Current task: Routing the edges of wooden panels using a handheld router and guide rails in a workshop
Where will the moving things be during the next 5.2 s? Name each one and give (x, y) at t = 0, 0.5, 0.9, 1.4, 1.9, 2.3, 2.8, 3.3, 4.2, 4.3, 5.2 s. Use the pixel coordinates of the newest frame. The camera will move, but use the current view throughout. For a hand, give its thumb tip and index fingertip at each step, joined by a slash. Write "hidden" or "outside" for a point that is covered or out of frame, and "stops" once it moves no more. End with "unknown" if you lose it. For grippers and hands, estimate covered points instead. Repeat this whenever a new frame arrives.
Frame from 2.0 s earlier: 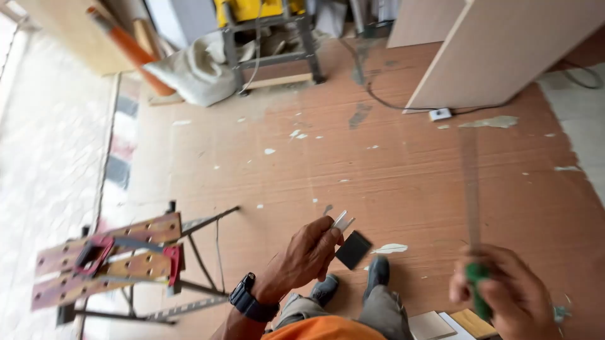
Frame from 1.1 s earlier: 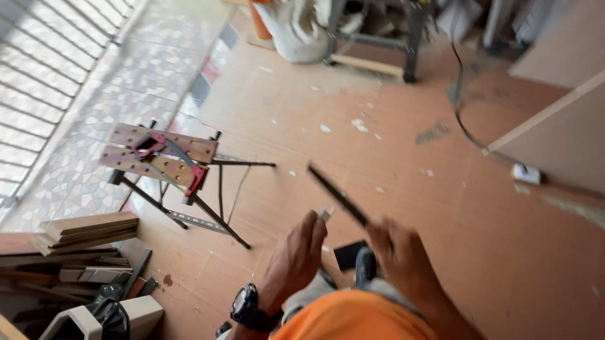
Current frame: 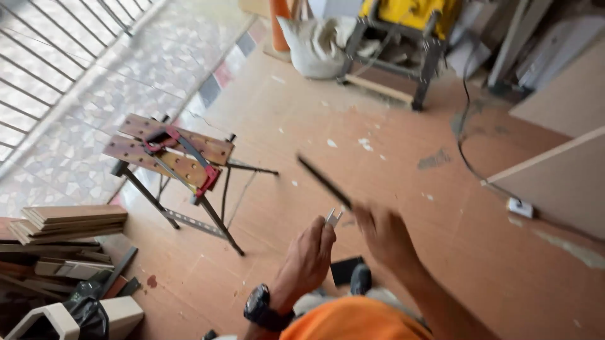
flat metal file with green handle: (338, 195) (339, 218) (349, 210) (334, 204) (329, 186) (323, 187) (316, 188) (327, 175) (319, 187) (333, 191) (333, 184)
aluminium channel strip: (333, 218) (328, 219) (323, 202) (324, 201) (325, 200) (326, 203) (317, 201) (315, 199) (327, 206) (321, 206) (321, 199)
left hand: (329, 240)/(332, 237) (326, 235)/(325, 222) (315, 215)/(323, 228) (322, 218)/(325, 203) (324, 249)/(326, 244) (320, 219)/(325, 215) (312, 224)/(312, 203) (307, 220)/(319, 208) (321, 213)/(319, 230) (322, 215)/(318, 230) (315, 209)/(317, 223)
right hand: (357, 206)/(368, 226) (359, 229)/(371, 250) (365, 223)/(373, 246) (354, 215)/(363, 236) (344, 194)/(354, 220) (341, 195)/(355, 222) (335, 197)/(344, 220) (349, 191)/(346, 190) (353, 219)/(334, 187) (367, 221)/(347, 190) (360, 222)/(342, 183)

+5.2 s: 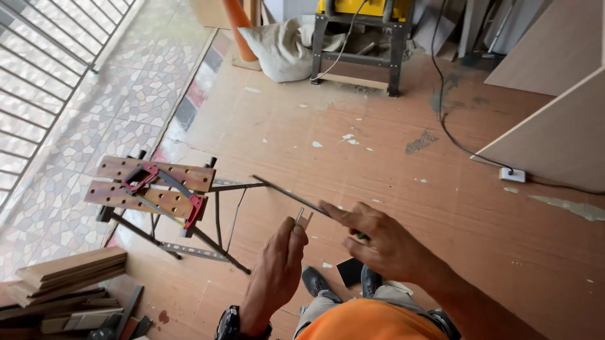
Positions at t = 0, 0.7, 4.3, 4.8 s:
flat metal file with green handle: (310, 205) (318, 211) outside outside
right hand: (344, 239)/(319, 202) (358, 249)/(330, 207) outside outside

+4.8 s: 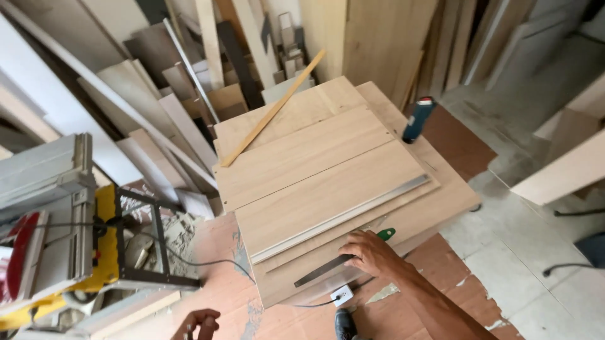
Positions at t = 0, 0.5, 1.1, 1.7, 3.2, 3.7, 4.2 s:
aluminium channel strip: hidden (189, 247) (216, 202) (194, 231) outside outside outside
grooved wooden panel with handwritten mark: (301, 156) (301, 156) (303, 155) (306, 145) (294, 198) (215, 200) (163, 148)
right hand: (348, 268)/(340, 255) (345, 254)/(345, 237) (372, 141)/(386, 126) (370, 101)/(376, 106) (284, 102)/(304, 103) (221, 86)/(237, 36) (218, 119)/(208, 150)

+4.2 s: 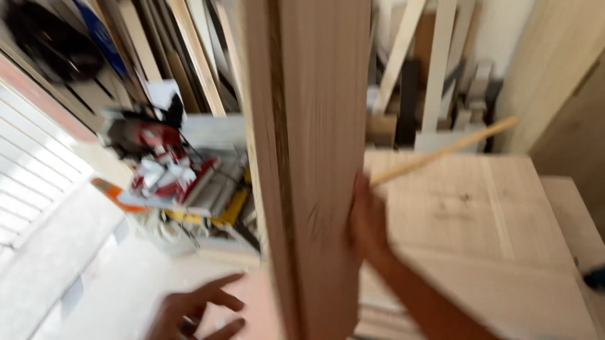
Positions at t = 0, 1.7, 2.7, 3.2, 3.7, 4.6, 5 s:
aluminium channel strip: (187, 326) (250, 295) (442, 289) (444, 291) (428, 288) (439, 288) (436, 288)
grooved wooden panel with handwritten mark: (310, 179) (434, 264) stops
left hand: (240, 320)/(242, 277) (121, 265)/(115, 277) (372, 305)/(369, 274) (378, 307)/(372, 275) (382, 309)/(378, 276) (379, 307)/(380, 276) (375, 305)/(377, 276)
right hand: (365, 174)/(342, 190) (376, 328)/(371, 306) (515, 312)/(501, 292) (509, 314)/(497, 294) (486, 312)/(486, 279) (553, 302)/(584, 298) (557, 303)/(581, 308)

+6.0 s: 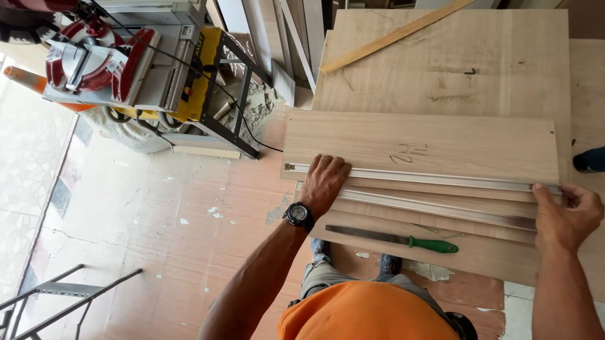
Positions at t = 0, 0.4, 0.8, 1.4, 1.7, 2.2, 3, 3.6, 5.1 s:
aluminium channel strip: (423, 178) (422, 178) (421, 178) (408, 178) (422, 177) (427, 179) (418, 179) stops
right hand: (537, 182)/(564, 184) (533, 181)/(561, 184) (531, 183)/(560, 184) (552, 197)/(570, 182) (563, 200)/(569, 187) (556, 200)/(568, 178) (552, 199)/(555, 176) (548, 195)/(548, 182) (543, 194)/(545, 183)

